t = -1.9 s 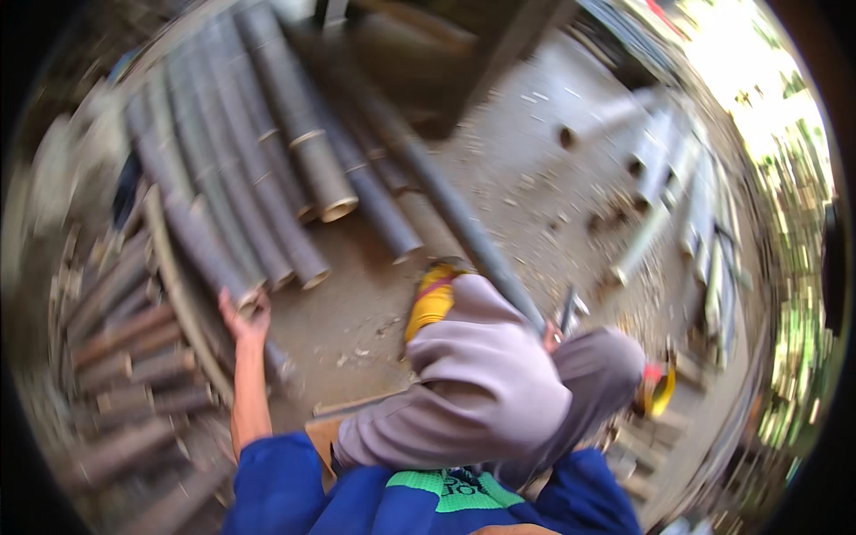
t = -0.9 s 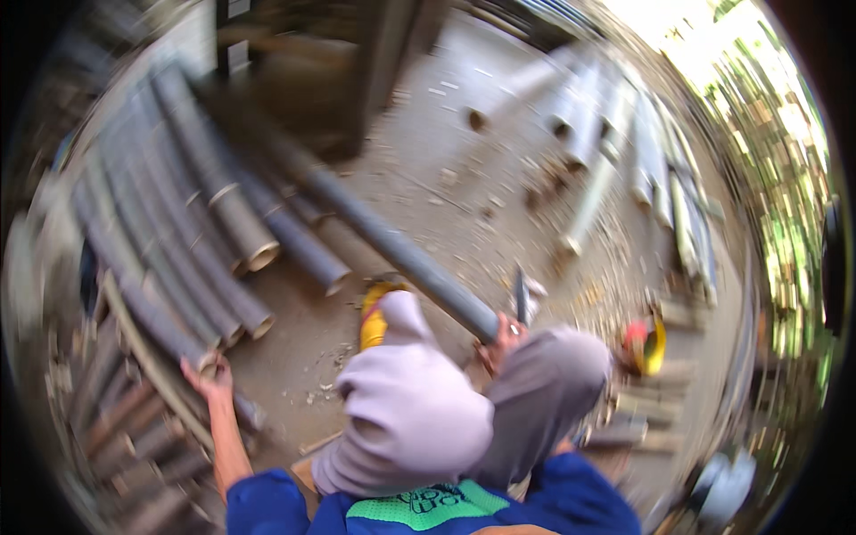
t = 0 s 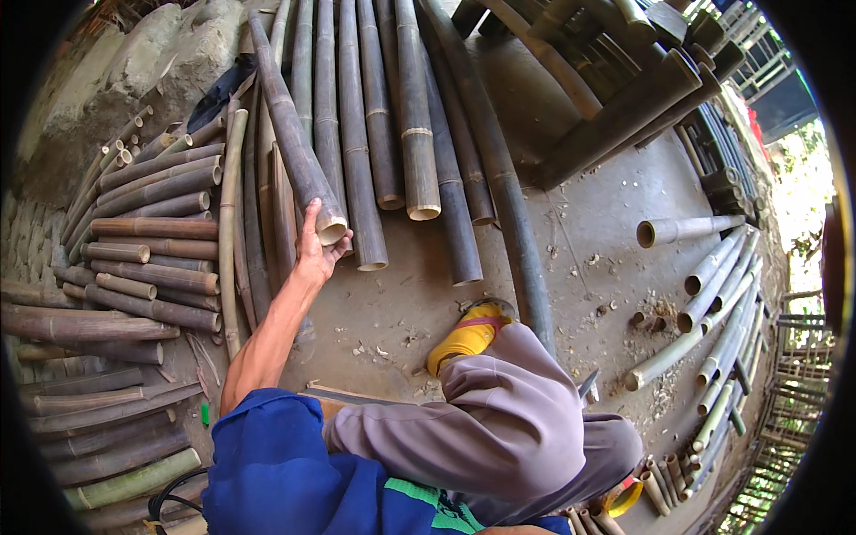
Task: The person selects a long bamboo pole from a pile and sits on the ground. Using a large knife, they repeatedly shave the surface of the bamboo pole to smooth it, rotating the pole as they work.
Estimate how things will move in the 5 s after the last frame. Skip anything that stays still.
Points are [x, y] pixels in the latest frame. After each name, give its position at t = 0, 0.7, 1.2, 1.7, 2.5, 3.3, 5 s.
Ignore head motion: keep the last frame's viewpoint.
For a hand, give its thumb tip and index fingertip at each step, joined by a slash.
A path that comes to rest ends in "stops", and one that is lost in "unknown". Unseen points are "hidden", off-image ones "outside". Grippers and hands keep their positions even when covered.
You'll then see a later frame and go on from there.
purple-brown bamboo pole: [288, 134] [276, 131] [265, 110] [264, 110] [282, 144] [301, 133] [304, 139]
long dark gray bamboo pole: [499, 167] [500, 171] [502, 175] [510, 180] [509, 183] [522, 192] [524, 198]
left hand: [314, 199]/[332, 218] [297, 196]/[314, 213] [274, 166]/[290, 180] [271, 159]/[288, 173] [325, 230]/[303, 243] [355, 213]/[360, 222] [359, 232]/[334, 243]
right hand: [469, 417]/[471, 400] [480, 420]/[476, 396] [482, 421]/[475, 393] [483, 423]/[473, 395] [485, 415]/[472, 388] [500, 423]/[482, 387] [488, 421]/[480, 378]

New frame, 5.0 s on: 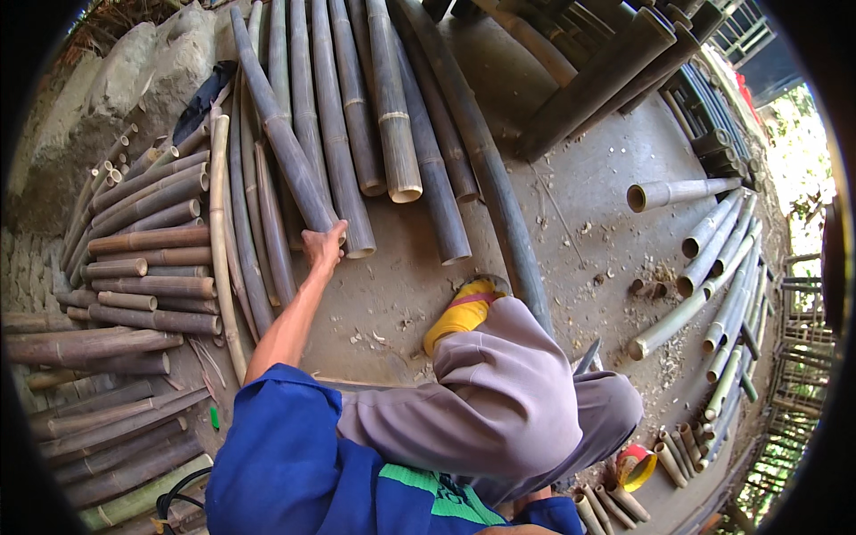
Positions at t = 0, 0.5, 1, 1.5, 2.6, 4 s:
long dark gray bamboo pole: [487, 160] [505, 152] [509, 144] [515, 143] [511, 158] [354, 125]
left hand: [344, 221]/[322, 235] [343, 220]/[321, 235] [338, 223]/[314, 235] [404, 199]/[373, 173] [522, 262]/[525, 269] [373, 186]/[353, 179]
right hand: [472, 394]/[461, 350] [466, 402]/[459, 374] [456, 395]/[455, 377] [457, 392]/[453, 375] [437, 390]/[440, 365] [549, 345]/[560, 317]

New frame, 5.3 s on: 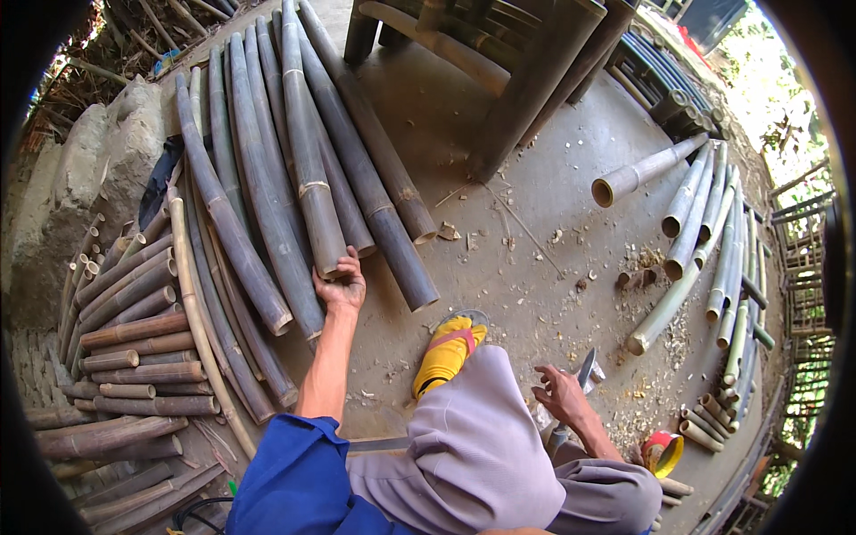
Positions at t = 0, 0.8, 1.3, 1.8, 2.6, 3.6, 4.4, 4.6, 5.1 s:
purple-brown bamboo pole: [221, 214] [221, 214] [221, 214] [221, 214] [222, 195] [260, 203] [328, 237] [338, 241] [374, 265]
brown bamboo pole: [373, 140] [373, 140] [365, 112] [311, 145] [375, 144] stops
left hand: [310, 259]/[347, 244] [423, 235]/[410, 218] [380, 194]/[380, 176] [312, 240]/[310, 220] [287, 263]/[261, 243] [318, 250]/[340, 251] [456, 324]/[467, 322] [415, 331]/[410, 328] [317, 256]/[338, 218]
right hand: [535, 392]/[539, 369] [527, 397]/[531, 376] [524, 391]/[528, 371] [523, 394]/[527, 375] [520, 401]/[524, 382] [528, 386]/[531, 368] [484, 352]/[499, 298] [544, 376]/[561, 325] [612, 399]/[630, 366]

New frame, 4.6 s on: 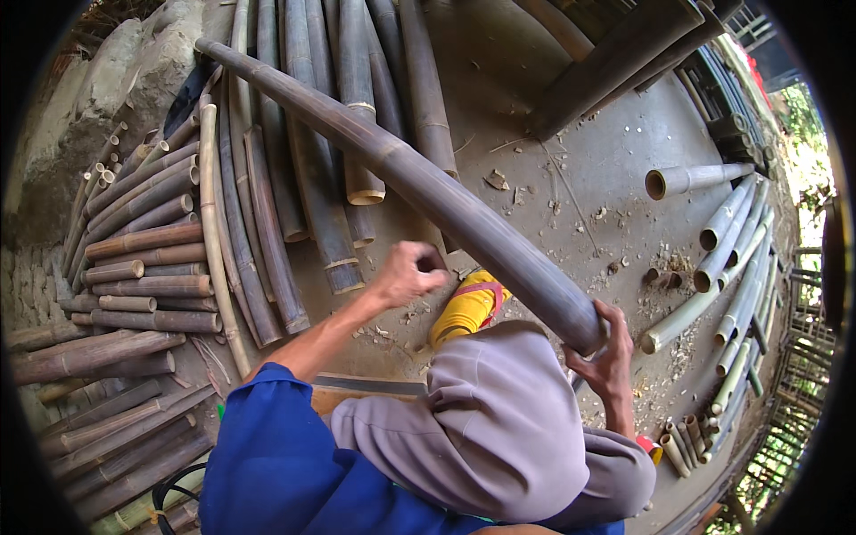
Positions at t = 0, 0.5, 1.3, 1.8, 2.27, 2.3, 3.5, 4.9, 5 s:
purple-brown bamboo pole: [395, 160] [427, 192] [535, 312] [527, 298] [505, 248] [505, 246] [554, 342] [513, 326] [515, 327]
large knife with dark handle: [598, 365] [598, 365] [565, 378] [559, 381] [539, 431] [540, 432] [574, 389] [600, 374] [600, 374]
left hand: [448, 274]/[441, 270] [354, 179]/[385, 141] [494, 306]/[508, 277] [495, 308]/[513, 273] [456, 254]/[469, 224] [455, 253]/[468, 223] [538, 353]/[553, 325] [469, 325]/[493, 293] [472, 326]/[495, 295]
right hand: [567, 348]/[595, 301] [620, 389]/[646, 360] [530, 423]/[558, 419] [529, 411]/[563, 405] [491, 456]/[524, 453] [492, 456]/[525, 453] [529, 427]/[563, 420] [554, 404]/[586, 399] [554, 404]/[585, 399]

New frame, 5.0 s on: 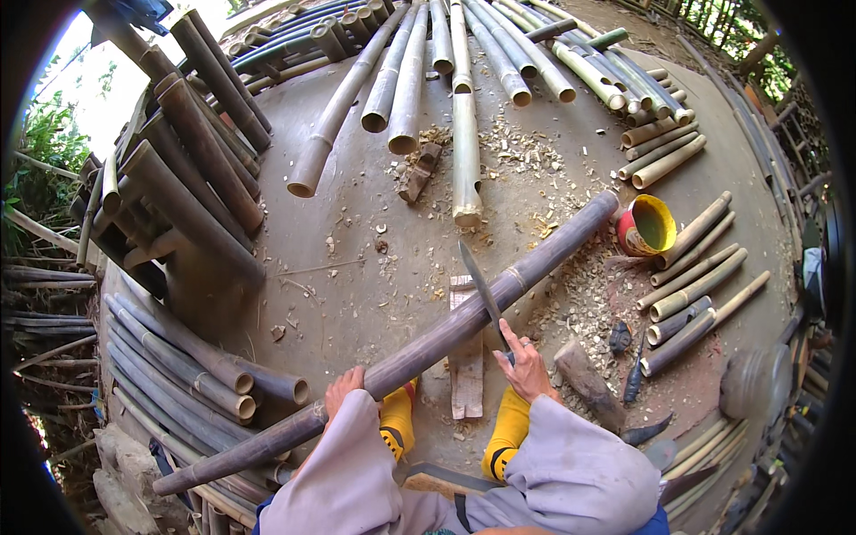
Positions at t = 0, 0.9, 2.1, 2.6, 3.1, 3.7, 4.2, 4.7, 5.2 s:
purple-brown bamboo pole: [399, 369] [388, 375] [390, 375] [394, 372] [396, 370] [376, 386] [371, 391] [374, 387] [381, 384]

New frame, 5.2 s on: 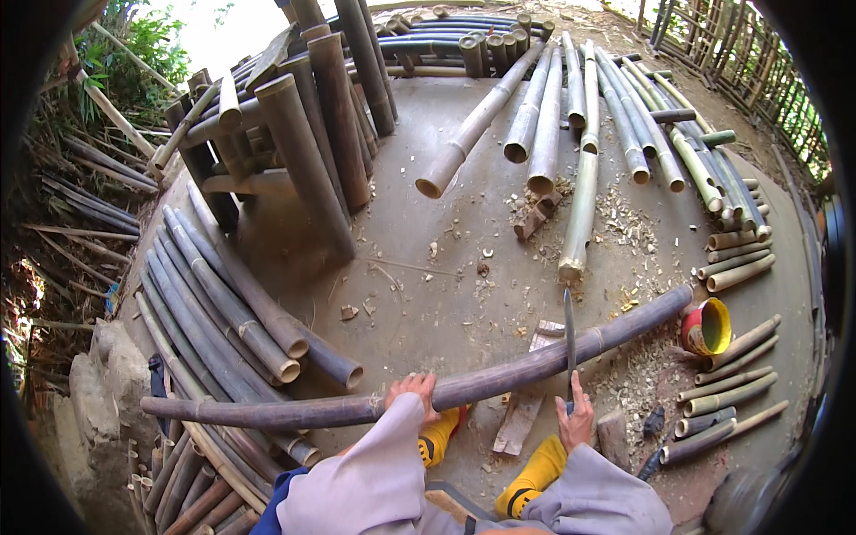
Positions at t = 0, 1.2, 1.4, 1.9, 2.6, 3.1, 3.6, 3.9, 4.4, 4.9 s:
purple-brown bamboo pole: [435, 395] [458, 381] [471, 376] [463, 372] [456, 371] [465, 368] [455, 365] [462, 366] [453, 370] [447, 371]
large knife with dark handle: [570, 344] [557, 346] [568, 343] [632, 322] [579, 336] [631, 325] [560, 346] [578, 335] [631, 341] [597, 336]
left hand: [437, 415]/[429, 385] [418, 410]/[414, 380] [419, 411]/[413, 378] [418, 408]/[411, 374] [412, 400]/[414, 377] [414, 398]/[417, 366] [410, 395]/[410, 366] [416, 398]/[417, 376] [408, 394]/[412, 363] [403, 396]/[407, 366]
right hand: [560, 401]/[578, 370] [570, 395]/[583, 366] [578, 394]/[592, 366] [597, 372]/[608, 349] [584, 382]/[594, 355] [604, 365]/[616, 342] [582, 384]/[593, 358] [590, 380]/[596, 361] [619, 361]/[611, 365] [604, 365]/[598, 370]

